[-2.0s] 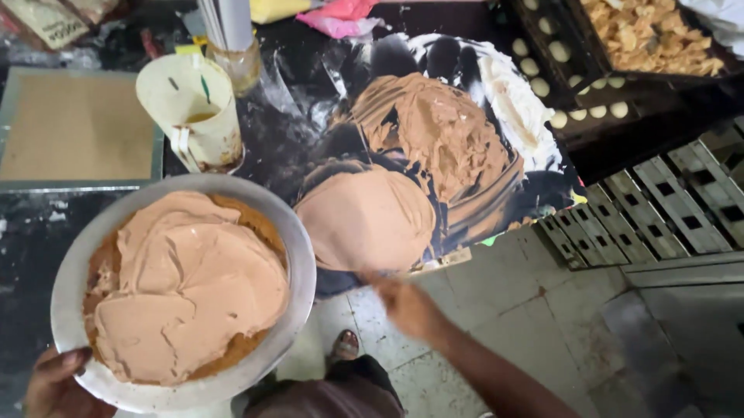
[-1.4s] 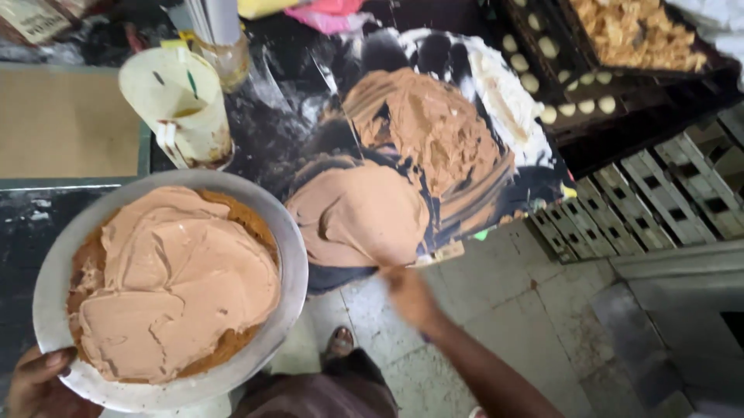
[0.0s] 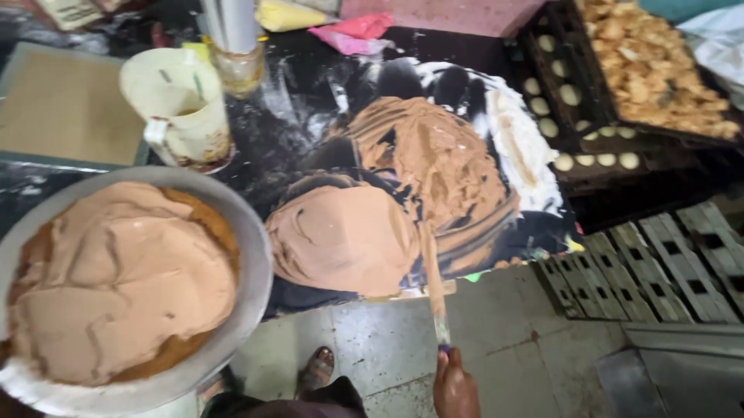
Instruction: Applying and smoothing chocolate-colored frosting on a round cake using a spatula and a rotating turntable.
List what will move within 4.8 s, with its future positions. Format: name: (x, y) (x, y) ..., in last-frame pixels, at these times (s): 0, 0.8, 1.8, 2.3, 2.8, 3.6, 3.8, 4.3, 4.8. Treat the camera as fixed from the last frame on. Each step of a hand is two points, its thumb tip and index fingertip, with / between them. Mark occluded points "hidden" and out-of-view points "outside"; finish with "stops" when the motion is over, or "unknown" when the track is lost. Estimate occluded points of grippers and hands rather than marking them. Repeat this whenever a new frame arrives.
long icing spatula with blue handle: (437, 304) (330, 343) (403, 285) (322, 274) (392, 280) (324, 262) (319, 292) (397, 257) (358, 254)
round metal turntable with chocolate-frosted cake: (130, 290) (151, 281) (139, 283) (152, 281) (138, 282) (154, 283) (153, 276) (146, 274) (160, 270)
left hand: outside/(23, 314) (21, 337)/(62, 308) (29, 341)/(81, 307) (24, 337)/(70, 310) (15, 335)/(65, 298) (30, 347)/(70, 328) (24, 342)/(67, 324) (35, 356)/(60, 351) (54, 362)/(96, 322)
right hand: (442, 354)/(447, 356) (356, 384)/(350, 393) (395, 330)/(394, 338) (336, 314)/(345, 315) (400, 346)/(404, 321) (338, 308)/(347, 310) (341, 339)/(341, 350) (404, 327)/(415, 292) (379, 320)/(373, 275)

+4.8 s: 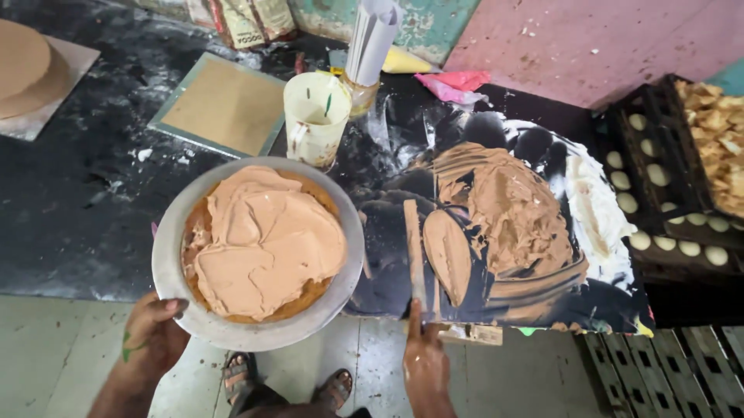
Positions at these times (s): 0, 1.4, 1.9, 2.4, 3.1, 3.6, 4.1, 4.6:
long icing spatula with blue handle: (416, 279) (416, 291) (403, 300) (429, 318) (483, 354) (421, 347) (370, 294) (384, 295)
round metal turntable with chocolate-frosted cake: (258, 251) (254, 248) (278, 244) (270, 256) (252, 266) (260, 265) (305, 260) (281, 253)
left hand: (170, 306)/(201, 282) (163, 297)/(193, 275) (190, 292)/(209, 282) (177, 288)/(206, 277) (170, 283)/(193, 269) (178, 327)/(203, 298) (194, 264)/(227, 263) (258, 359)/(263, 346)
right hand: (425, 346)/(427, 302) (423, 354)/(422, 320) (429, 309)/(428, 296) unknown

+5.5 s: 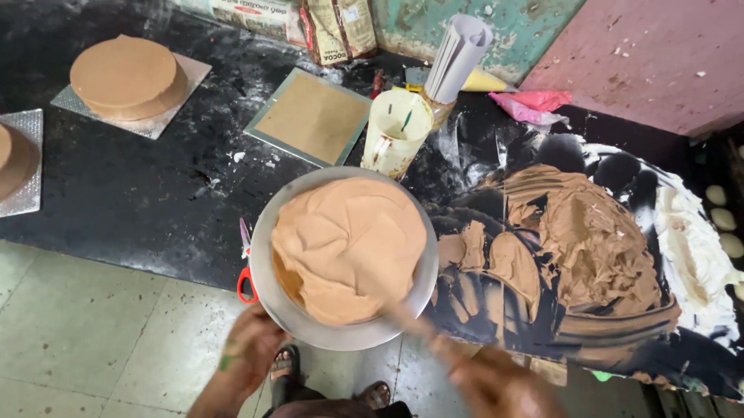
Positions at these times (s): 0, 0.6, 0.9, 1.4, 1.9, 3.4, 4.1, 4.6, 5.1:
long icing spatula with blue handle: (407, 318) (401, 321) (405, 314) (444, 292) (425, 286) (537, 366) (456, 340) (455, 309) (453, 264)
round metal turntable with chocolate-frosted cake: (344, 255) (340, 252) (341, 251) (341, 258) (344, 249) (322, 254) (322, 254) (357, 263) (353, 258)
left hand: (292, 323)/(298, 312) (263, 312)/(276, 299) (232, 277)/(256, 269) (238, 228)/(268, 227) (256, 233)/(280, 238) (351, 384)/(367, 356) (278, 341)/(299, 311) (269, 269)/(294, 272) (309, 346)/(324, 344)
right hand: (478, 353)/(464, 327) (470, 352)/(459, 340) (472, 355)/(460, 330) (480, 342)/(464, 310) (482, 342)/(470, 328) (536, 413)/(538, 393) (479, 345)/(469, 332) unknown

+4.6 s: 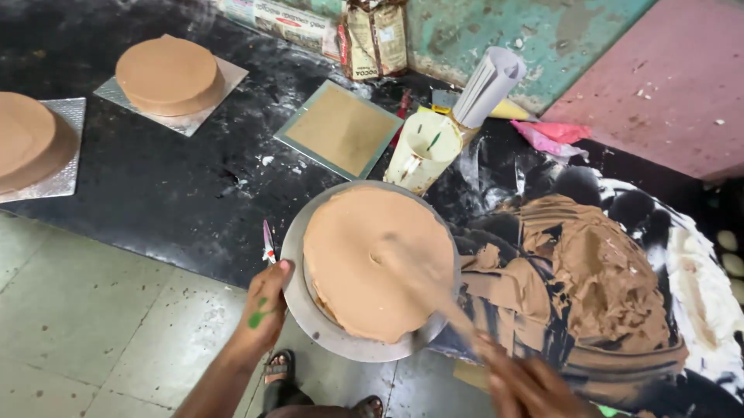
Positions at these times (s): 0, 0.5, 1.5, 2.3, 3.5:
long icing spatula with blue handle: (459, 322) (466, 278) (444, 292) (431, 317) (498, 373)
round metal turntable with chocolate-frosted cake: (371, 268) (366, 262) (363, 269) (359, 269) (347, 271)
left hand: (283, 265)/(306, 271) (315, 345)/(327, 344) (276, 249)/(295, 260) (383, 376)/(397, 399) (364, 379)/(378, 357)

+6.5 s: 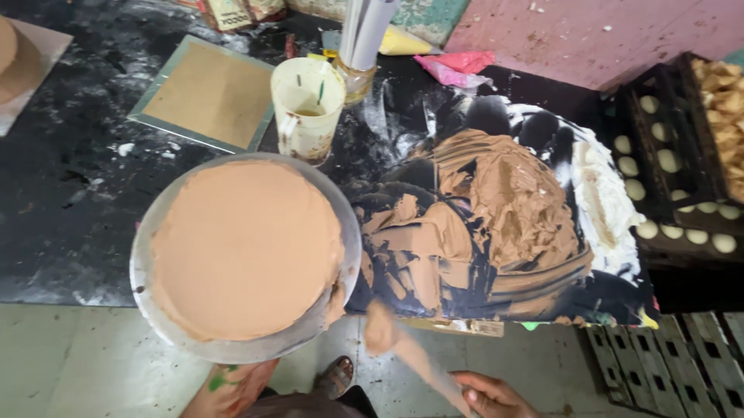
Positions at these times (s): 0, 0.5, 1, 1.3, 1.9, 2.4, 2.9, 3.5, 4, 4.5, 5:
long icing spatula with blue handle: (424, 366) (408, 320) (476, 336) (427, 310) (417, 328) (443, 305) (475, 311) (519, 296) (435, 266) (269, 207) (196, 226)
round metal turntable with chocolate-frosted cake: (245, 255) (245, 255) (245, 255) (225, 253) (264, 250) (265, 250) (241, 254) (124, 279) (138, 270) (158, 260) (150, 265)
right hand: (471, 385)/(458, 376) (416, 364)/(416, 337) (480, 386)/(484, 367) (443, 374)/(446, 358) (430, 337)/(426, 323) (452, 347)/(454, 346) (470, 356)/(473, 336) (528, 322)/(519, 299) unknown

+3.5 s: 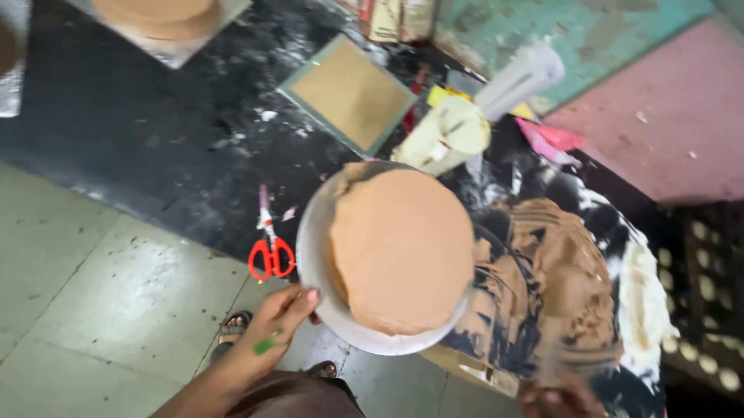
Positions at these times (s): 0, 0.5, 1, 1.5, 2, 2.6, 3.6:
long icing spatula with blue handle: (549, 366) (511, 316) (442, 225) (370, 216) (371, 226) (366, 183) (520, 112)
round metal turntable with chocolate-frosted cake: (387, 257) (352, 243) (356, 238) (347, 240) (353, 239) (367, 242) (369, 236)
left hand: (315, 296)/(327, 307) (342, 302)/(354, 315) (347, 308)/(359, 317) (342, 293)/(345, 321) (339, 292)/(353, 310) (373, 322)/(374, 341) (311, 299)/(314, 317)

